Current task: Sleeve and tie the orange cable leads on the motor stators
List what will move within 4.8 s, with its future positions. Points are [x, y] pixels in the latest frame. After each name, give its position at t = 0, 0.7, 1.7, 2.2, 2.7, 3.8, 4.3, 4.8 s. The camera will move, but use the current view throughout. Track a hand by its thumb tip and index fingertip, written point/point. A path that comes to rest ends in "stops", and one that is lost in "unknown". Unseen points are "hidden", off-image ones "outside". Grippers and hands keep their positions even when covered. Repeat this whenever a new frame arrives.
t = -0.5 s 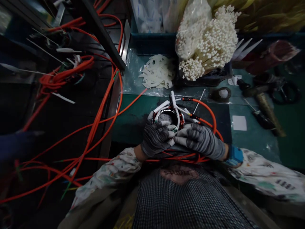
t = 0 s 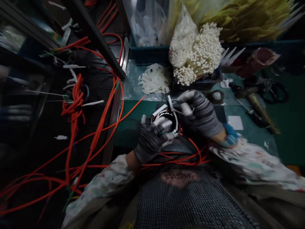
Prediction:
white cable tie: [180, 132] [190, 131] [185, 120] [184, 120] [185, 120] [185, 121] [184, 119] [185, 121]
white cable tie: hidden hidden hidden [164, 130] hidden hidden [163, 147] [157, 140]
left hand: [170, 137]/[172, 135] [162, 141]/[161, 136] [165, 141]/[161, 137] [162, 142]/[162, 138] [162, 143]/[161, 140] [161, 141]/[162, 138] [146, 131]/[151, 118] [160, 108]/[161, 106]
right hand: [176, 108]/[171, 107] [174, 91]/[175, 81] unknown

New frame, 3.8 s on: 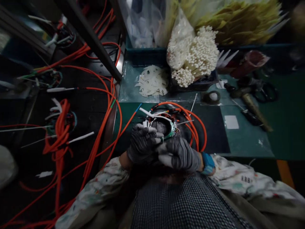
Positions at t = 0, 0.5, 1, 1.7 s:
motor stator with orange cable: [161, 128] [160, 126] [161, 123] [166, 145]
white cable tie: [185, 122] [184, 120] [185, 122] [199, 153]
white cable tie: hidden [164, 150] [158, 142] [168, 168]
left hand: [162, 143]/[162, 140] [146, 133]/[150, 120] [159, 109]/[159, 107] [160, 150]/[164, 140]
right hand: [158, 153]/[156, 154] [208, 99]/[218, 94] [213, 111]/[211, 115] [173, 158]/[167, 150]

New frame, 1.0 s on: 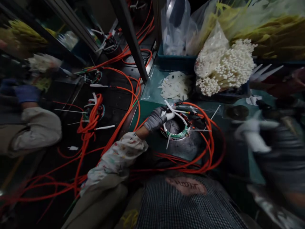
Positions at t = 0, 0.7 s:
motor stator with orange cable: [175, 125] [176, 147]
white cable tie: [201, 130] [209, 164]
white cable tie: [168, 142] [174, 168]
left hand: [177, 112]/[177, 110] [170, 149]/[175, 141]
right hand: [235, 125]/[232, 129] [181, 161]/[176, 152]

